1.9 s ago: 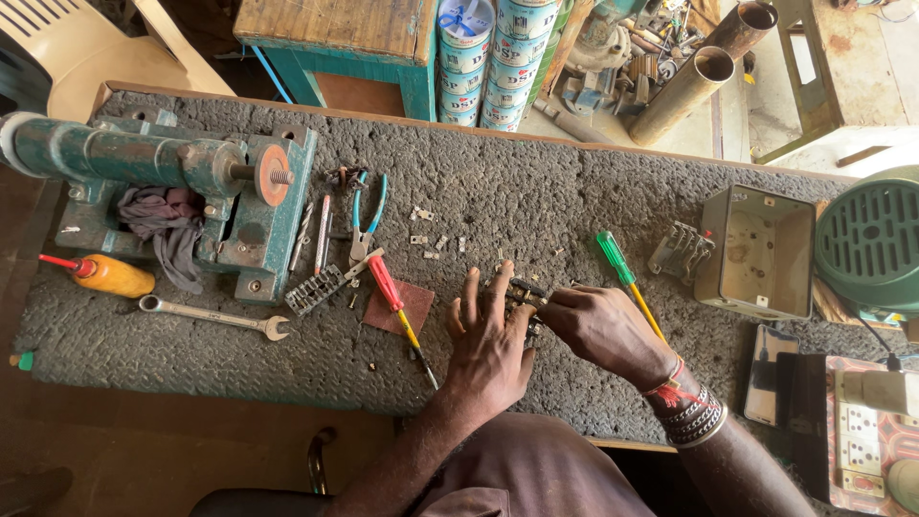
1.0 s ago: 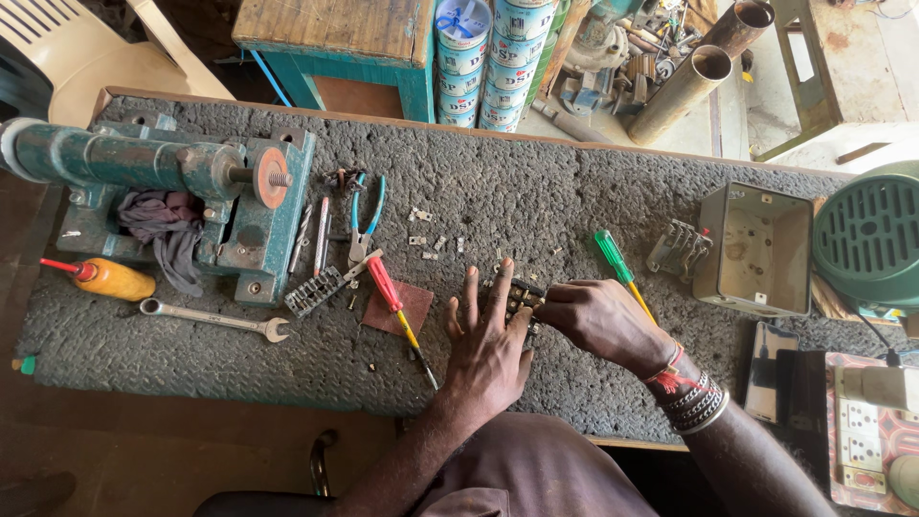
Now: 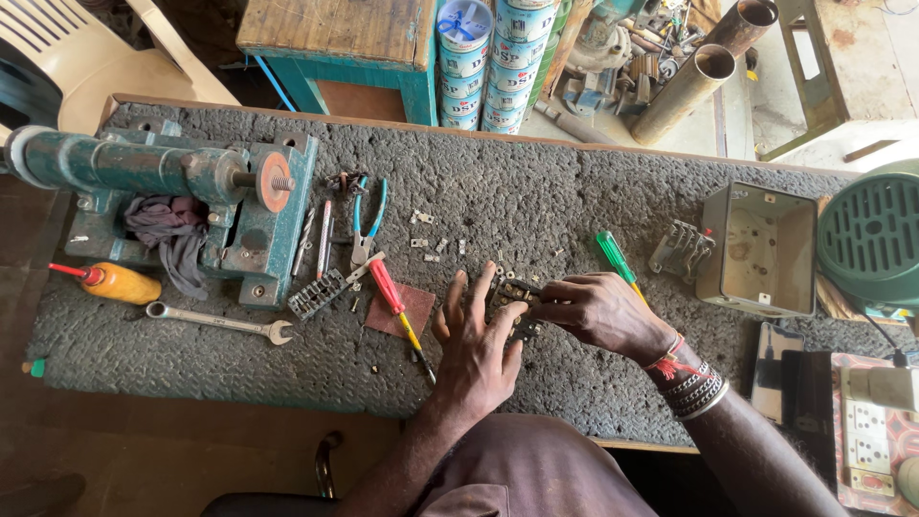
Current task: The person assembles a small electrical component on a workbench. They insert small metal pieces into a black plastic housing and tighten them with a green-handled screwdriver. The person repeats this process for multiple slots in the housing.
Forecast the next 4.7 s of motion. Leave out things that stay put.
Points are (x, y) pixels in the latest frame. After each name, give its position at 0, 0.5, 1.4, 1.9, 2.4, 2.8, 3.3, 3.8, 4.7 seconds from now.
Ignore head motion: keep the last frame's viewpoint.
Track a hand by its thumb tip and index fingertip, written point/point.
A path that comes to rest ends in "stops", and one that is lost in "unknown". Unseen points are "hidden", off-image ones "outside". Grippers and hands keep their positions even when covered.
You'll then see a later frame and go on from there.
black plastic housing with metal contacts: (514, 306) (516, 304) (522, 305) (528, 301) stops
left hand: (516, 348)/(518, 307) (523, 352)/(525, 308) (543, 358)/(522, 308) (544, 348)/(523, 306) (541, 338)/(523, 299) (533, 339)/(520, 305) (545, 333)/(523, 297) (538, 347)/(523, 299) (542, 342)/(524, 296)
right hand: (551, 326)/(526, 313) (551, 324)/(536, 309) (558, 345)/(543, 320) (554, 341)/(541, 309) (546, 335)/(541, 309) (546, 336)/(544, 306) (546, 335)/(545, 304) (545, 335)/(544, 306) (546, 334)/(539, 308)

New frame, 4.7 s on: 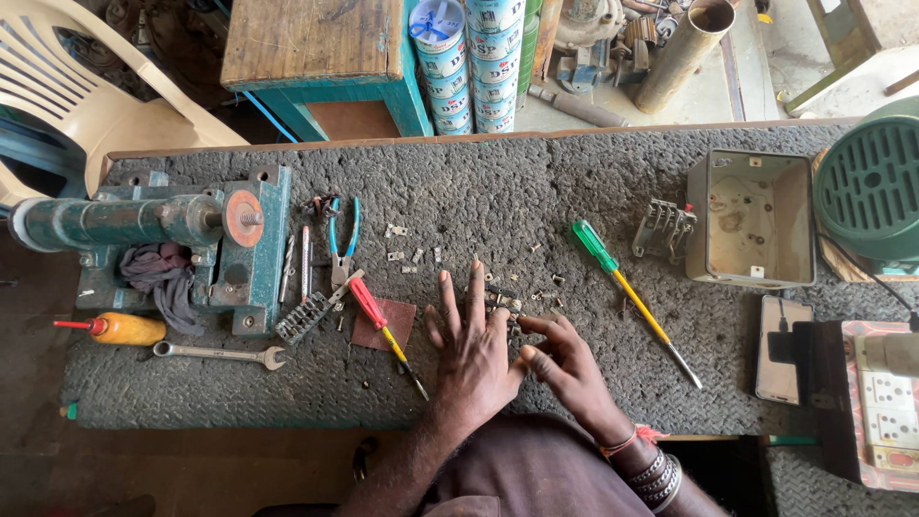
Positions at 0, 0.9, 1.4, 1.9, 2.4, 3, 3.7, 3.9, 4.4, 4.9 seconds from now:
small metal contact with screw: hidden hidden hidden hidden hidden hidden (531, 328) (530, 338) (519, 343) (516, 351)
left hand: (521, 358)/(499, 314) (514, 328)/(504, 320) (509, 336)/(501, 317) (507, 334)/(503, 323) (508, 337)/(505, 319) (503, 332)/(497, 322) (513, 339)/(518, 330) (522, 345)/(520, 335) (515, 349)/(509, 323) (513, 354)/(506, 322)
right hand: (522, 351)/(517, 322) (531, 335)/(519, 319) (526, 344)/(521, 322) (526, 339)/(522, 323) (528, 340)/(519, 322) (523, 340)/(518, 319) (535, 333)/(528, 331) (533, 342)/(527, 340) (524, 352)/(522, 340) (524, 362)/(524, 350)

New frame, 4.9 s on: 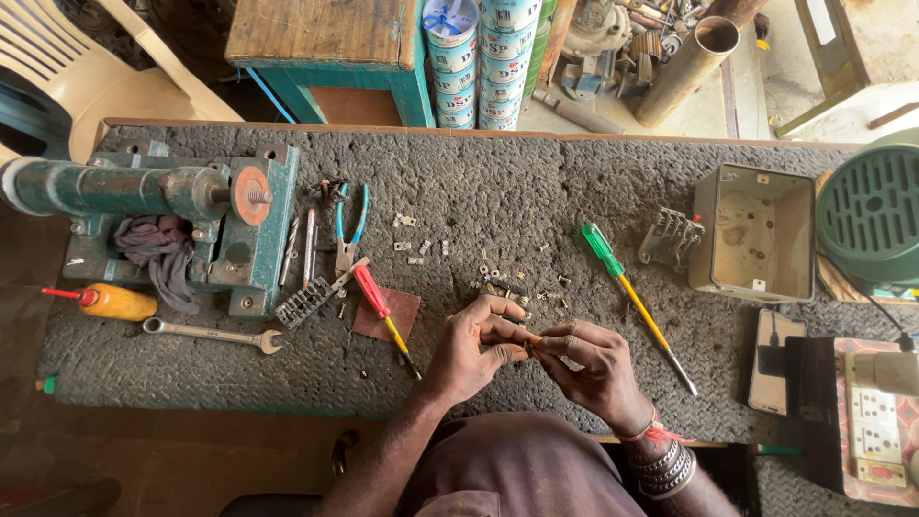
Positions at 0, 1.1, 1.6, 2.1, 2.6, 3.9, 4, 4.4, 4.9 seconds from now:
small metal contact with screw: (528, 345) (534, 348) (532, 299) hidden hidden hidden hidden hidden hidden
left hand: (524, 348)/(519, 316) (531, 352)/(523, 326) (530, 354)/(471, 282) (520, 346)/(469, 274) (522, 343)/(472, 272) stops
right hand: (536, 355)/(538, 343) (538, 365)/(535, 342) (545, 322)/(538, 307) (541, 325)/(525, 308) (539, 322)/(521, 308) (542, 323)/(524, 307) (540, 321)/(524, 307) (536, 316)/(525, 309) (532, 314)/(521, 304)

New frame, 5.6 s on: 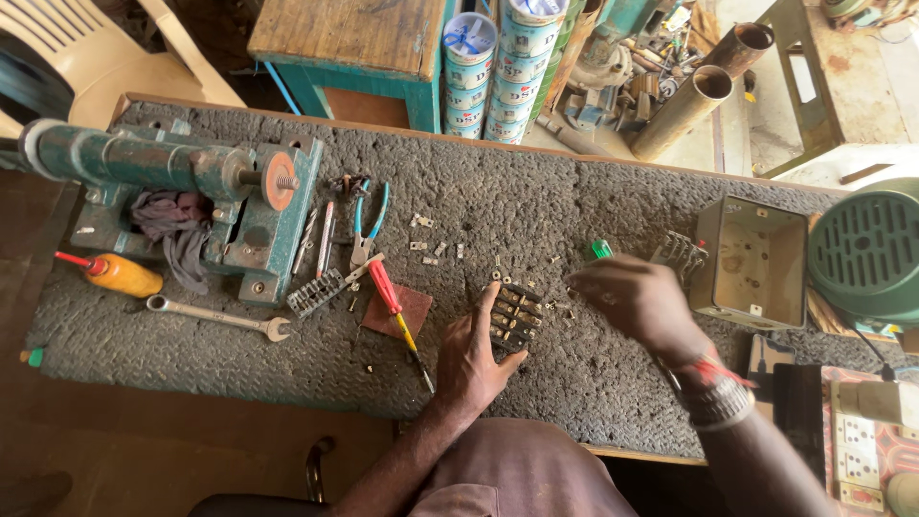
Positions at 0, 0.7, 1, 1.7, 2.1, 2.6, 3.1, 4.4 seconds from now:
green-handled screwdriver with yellow shaft: (602, 250) (637, 313) (641, 319) (675, 329) (594, 305) (588, 308) (586, 308) (577, 288)
left hand: (524, 356)/(489, 283) (490, 349)/(508, 255) (494, 349)/(504, 264) (502, 357)/(507, 272) (539, 322)/(543, 308) (536, 324)/(537, 314) (534, 324)/(538, 312) (546, 330)/(541, 306)
right hand: (578, 295)/(575, 286) (634, 330)/(646, 320) (644, 336)/(648, 328) (606, 345)/(611, 321) (554, 313)/(557, 307) (552, 317)/(549, 309) (549, 316)/(550, 309) (539, 312)/(550, 297)

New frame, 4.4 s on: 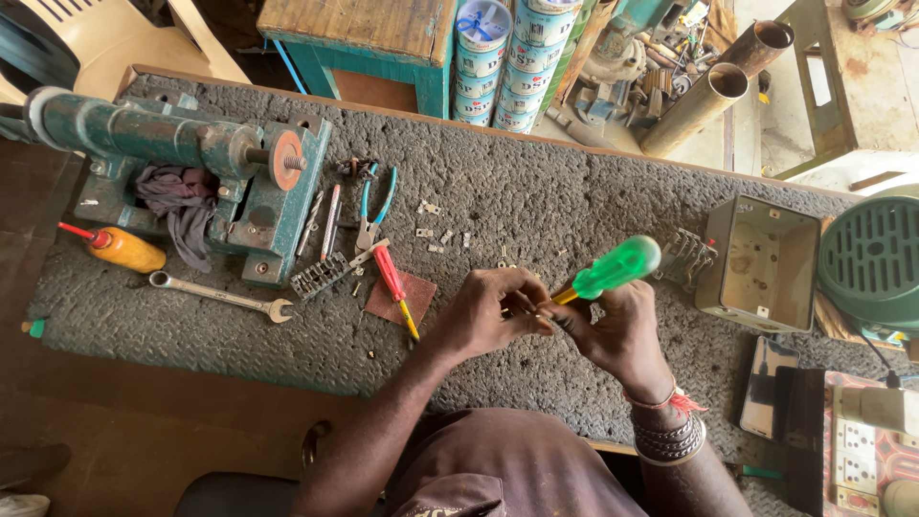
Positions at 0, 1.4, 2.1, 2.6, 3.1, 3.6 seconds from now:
green-handled screwdriver with yellow shaft: (583, 287) (594, 290) (584, 311) (580, 302) (597, 296) (586, 297)
left hand: (548, 327)/(544, 302) (546, 311)/(541, 237) (556, 321)/(547, 239) (548, 315)/(539, 236) (556, 310)/(539, 225) (556, 309)/(539, 226)
right hand: (542, 309)/(554, 294) (553, 317)/(555, 293) (533, 332)/(554, 310) (541, 316)/(551, 303) (548, 313)/(550, 296) (536, 324)/(546, 295)

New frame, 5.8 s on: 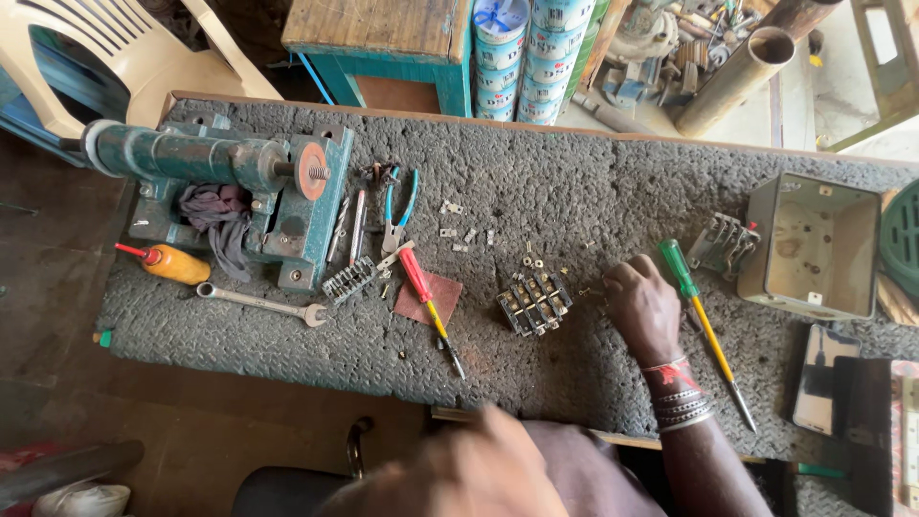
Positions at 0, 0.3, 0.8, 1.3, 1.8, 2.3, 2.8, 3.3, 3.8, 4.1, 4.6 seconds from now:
black plastic housing with metal contacts: (534, 302) (534, 302) (534, 302) (534, 302) (534, 302) (534, 302) (534, 302) (534, 302) (534, 302) (540, 305) (542, 320)
small flat metal contact plate: (448, 233) (448, 233) (448, 233) (448, 233) (448, 233) (448, 233) (498, 284) (555, 344) (559, 344) (559, 337) (561, 335)
small metal screw: hidden hidden hidden (587, 302) (571, 323) (556, 356) (558, 354) (557, 358) (562, 353) (562, 344) (568, 340)
small metal washer: hidden hidden (536, 263) (559, 300) (566, 322) hidden hidden hidden hidden hidden hidden
left hand: outside (466, 258)/(470, 252) (534, 247)/(537, 255) (558, 310)/(561, 292) (564, 328)/(566, 317) (560, 361)/(560, 328) (449, 218)/(453, 215) (552, 343)/(553, 336) (526, 351)/(522, 264) (501, 312)/(568, 271) (531, 353)/(541, 282)
right hand: (609, 276)/(609, 276) (635, 267)/(632, 259) (634, 273)/(630, 261) (596, 319)/(599, 305) (574, 329)/(576, 322) (568, 376)/(566, 361) (571, 357)/(569, 353) (568, 366)/(563, 359) (579, 348)/(565, 350) stops

